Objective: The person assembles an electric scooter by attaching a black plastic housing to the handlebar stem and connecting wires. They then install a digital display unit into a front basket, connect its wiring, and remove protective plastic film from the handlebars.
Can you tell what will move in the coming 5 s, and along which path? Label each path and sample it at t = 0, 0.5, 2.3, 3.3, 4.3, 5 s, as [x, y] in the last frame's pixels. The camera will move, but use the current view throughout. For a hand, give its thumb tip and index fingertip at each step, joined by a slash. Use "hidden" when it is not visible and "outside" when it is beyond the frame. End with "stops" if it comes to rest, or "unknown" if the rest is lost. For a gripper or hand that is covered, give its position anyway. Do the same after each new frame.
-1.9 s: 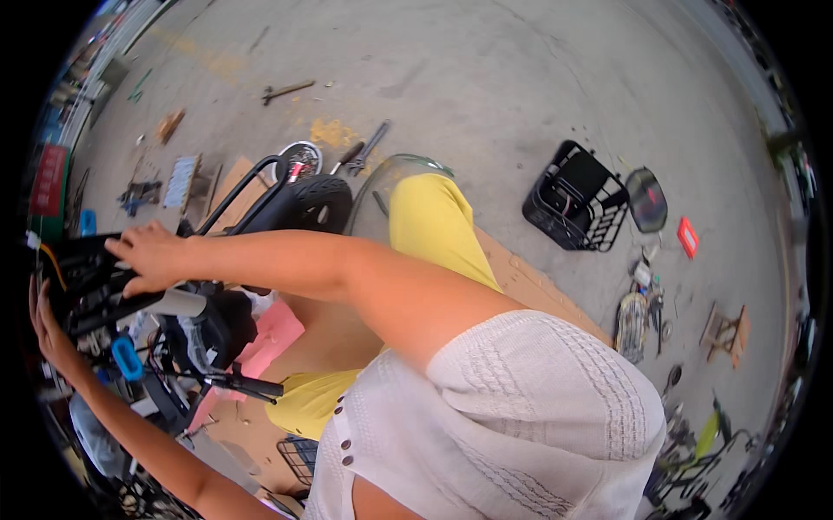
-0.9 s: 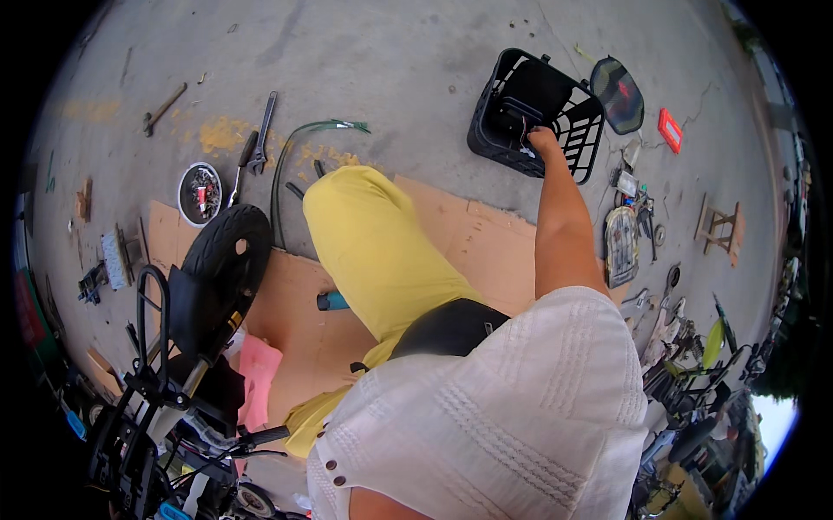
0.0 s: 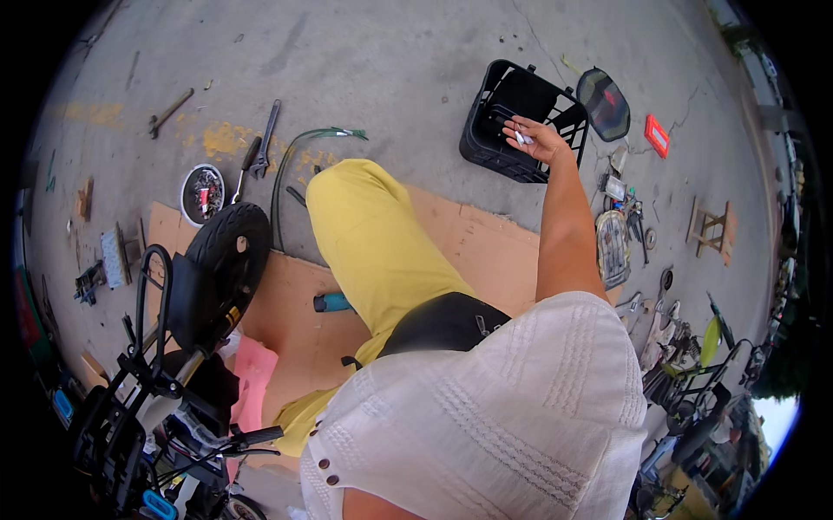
handlebar with brake cables: [202, 455] [202, 455] [202, 455] [202, 455] [202, 455] [171, 482]
black plastic ignition housing: [104, 448] [105, 448] [108, 464] [104, 489] [110, 474] [100, 456]

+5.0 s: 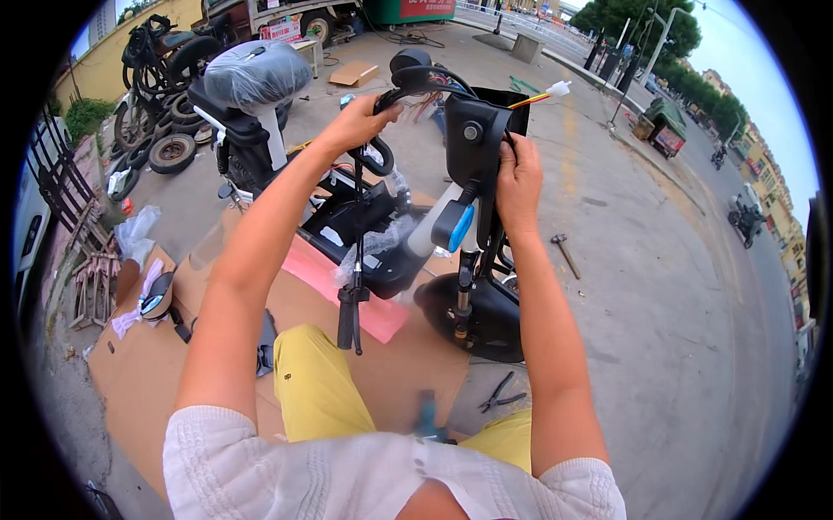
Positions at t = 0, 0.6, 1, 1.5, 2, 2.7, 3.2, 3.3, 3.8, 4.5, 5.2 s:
handlebar with brake cables: [362, 182] [362, 169] [358, 169] [357, 150] [371, 152] [377, 154] [381, 148] [384, 145] [392, 145] [389, 147] [385, 152]
black plastic ignition housing: [475, 140] [472, 138] [469, 135] [468, 134] [462, 129] stops
yellow-red wire with white connector: [540, 96] [540, 96] [540, 96] [540, 96] [540, 96] [540, 96] [540, 96] [540, 96] [540, 96] [508, 96] [502, 99]
left hand: [400, 110]/[387, 122] [427, 67]/[406, 78] [406, 85]/[402, 76] [417, 75]/[412, 60] [431, 67]/[421, 58] [429, 87]/[437, 60] [447, 82]/[457, 55] [447, 82]/[461, 59] [450, 81]/[460, 68] [450, 80]/[456, 61] [448, 80]/[448, 65]
right hand: [505, 144]/[505, 135] [505, 143]/[506, 141] [502, 142]/[504, 139] [495, 151]/[501, 147] [501, 158]/[508, 150] [505, 159]/[511, 154] [496, 158]/[501, 150] [493, 157]/[498, 148] [492, 158]/[497, 150] [496, 56]/[491, 61] [508, 64]/[509, 64]

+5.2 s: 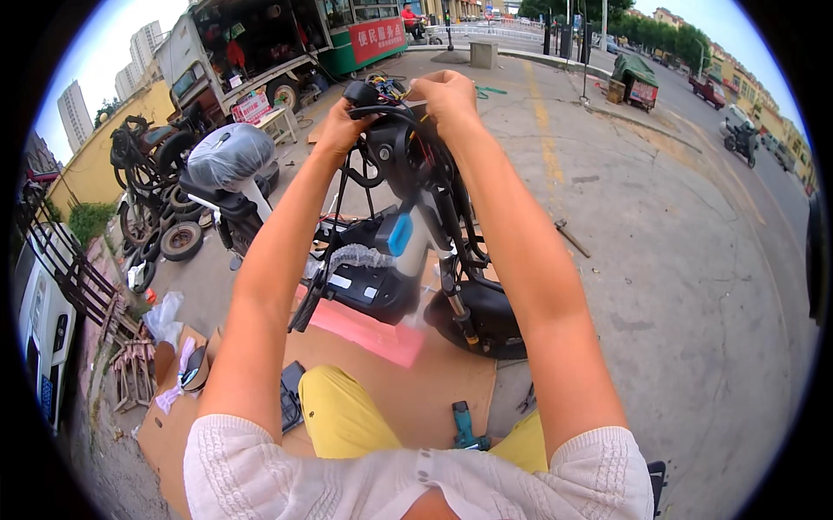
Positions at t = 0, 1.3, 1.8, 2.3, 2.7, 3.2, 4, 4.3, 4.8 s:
handlebar with brake cables: [345, 192] [333, 207] [335, 209] [335, 213] [344, 231] stops
yellow-red wire with white connector: [422, 114] [467, 143] [469, 152] [471, 139] [474, 138] [447, 119] stops
small black lock ring: hidden hidden hidden hidden hidden hidden [370, 157] [375, 151] [390, 151]
left hand: [377, 115]/[374, 102] [358, 130]/[362, 121] [356, 133]/[357, 127] [360, 143]/[355, 134] [337, 159]/[326, 133] [385, 162]/[382, 139] [371, 171]/[365, 146] [379, 168]/[375, 144] [387, 161]/[388, 139]
right hand: [414, 83]/[418, 82] [486, 158]/[484, 149] [489, 165]/[487, 160] [491, 151]/[489, 142] [499, 148]/[496, 141] [486, 162]/[510, 143] [403, 189]/[409, 164] [408, 188]/[411, 164] [414, 187]/[419, 169]

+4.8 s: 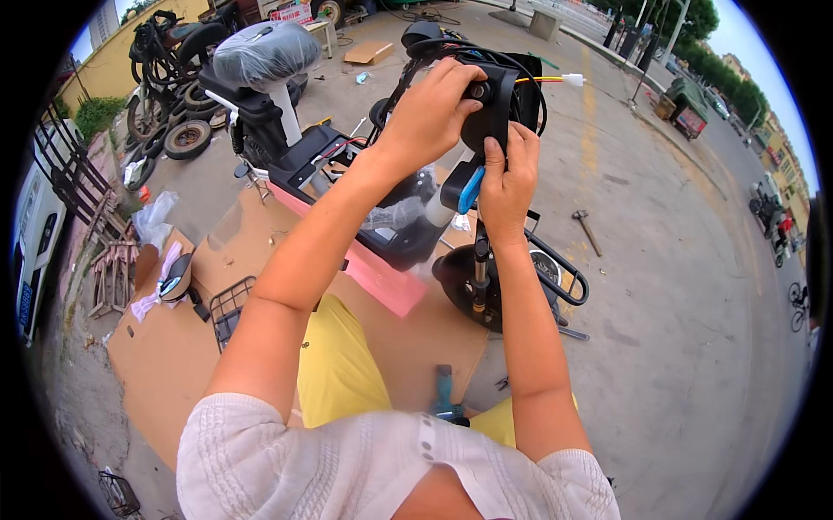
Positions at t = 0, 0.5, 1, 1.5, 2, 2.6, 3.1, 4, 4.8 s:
black plastic ignition housing: [487, 107] [495, 107] [498, 109] [505, 111] stops
small black lock ring: [479, 91] [472, 100] [478, 93] [488, 91] [504, 89] stops
left hand: [471, 101]/[481, 77] [479, 122]/[474, 85] [474, 115]/[480, 75] [462, 298]/[468, 292] [449, 294]/[453, 293] stops
right hand: [491, 139]/[501, 121] [496, 144]/[503, 122] [496, 142]/[502, 128] [499, 110]/[492, 53] [513, 107]/[498, 74] [513, 108]/[507, 74] [510, 106]/[506, 78] [517, 104]/[504, 72] [513, 99]/[506, 71]

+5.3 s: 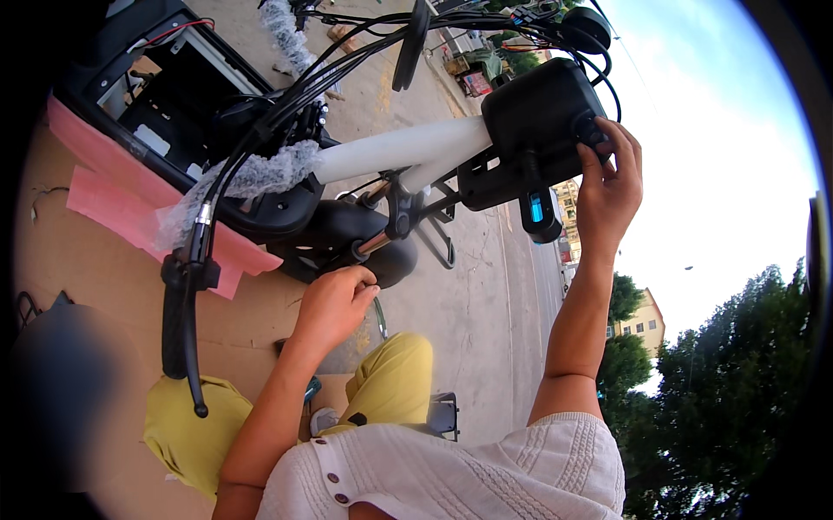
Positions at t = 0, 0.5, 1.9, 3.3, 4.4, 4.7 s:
black plastic ignition housing: [541, 122] [541, 122] [541, 122] [543, 122] [557, 115] [558, 112]
left hand: [373, 290]/[368, 282] [371, 288]/[366, 282] [370, 286]/[366, 281] [365, 284]/[361, 277] [572, 137]/[551, 123] [571, 134]/[548, 126]
right hand: [583, 146]/[597, 121] [583, 143]/[597, 121] [582, 138]/[595, 119] [594, 128]/[588, 123] [585, 129]/[577, 112] [591, 127]/[580, 114]

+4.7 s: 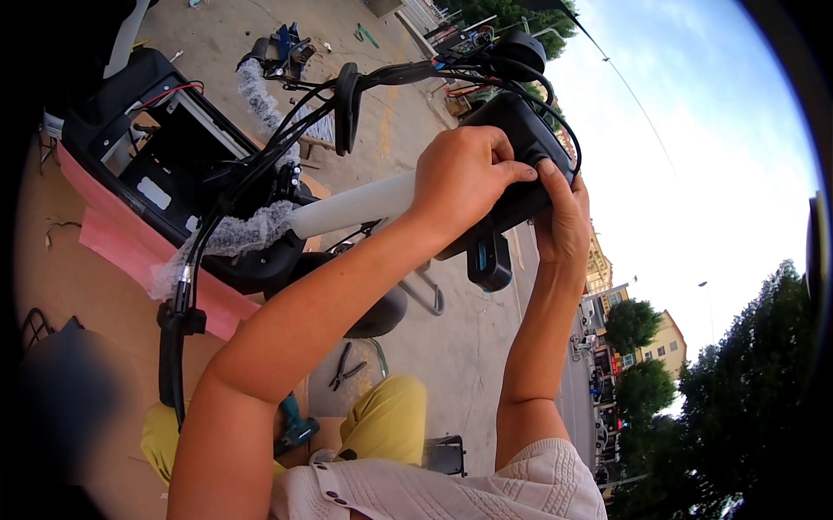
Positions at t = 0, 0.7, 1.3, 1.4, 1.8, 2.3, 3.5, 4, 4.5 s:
black plastic basket: [444, 455] [444, 455] [444, 455] [444, 455] [444, 455] [444, 455] [444, 455] [444, 455] [425, 469]
black plastic ignition housing: [518, 149] [514, 149] [516, 147] [515, 148] [512, 146] [494, 158] [423, 94] [418, 113] [418, 113]
small black lock ring: [539, 159] [540, 161] [539, 158] [540, 158] [534, 153] [518, 155] hidden hidden hidden
left hand: [526, 172]/[503, 167] [514, 160]/[473, 105] [519, 166]/[499, 109] [523, 168]/[496, 106] [523, 168]/[494, 107] [517, 161]/[491, 107] [473, 91]/[452, 73] [480, 70]/[461, 58] [474, 83]/[456, 65]
right hand: [547, 161]/[543, 148] [541, 164]/[537, 147] [539, 160]/[536, 145] [539, 159]/[537, 144] [535, 157]/[531, 145] [588, 188]/[545, 156] [472, 249]/[470, 236] [420, 445]/[418, 443] [439, 478]/[436, 480]

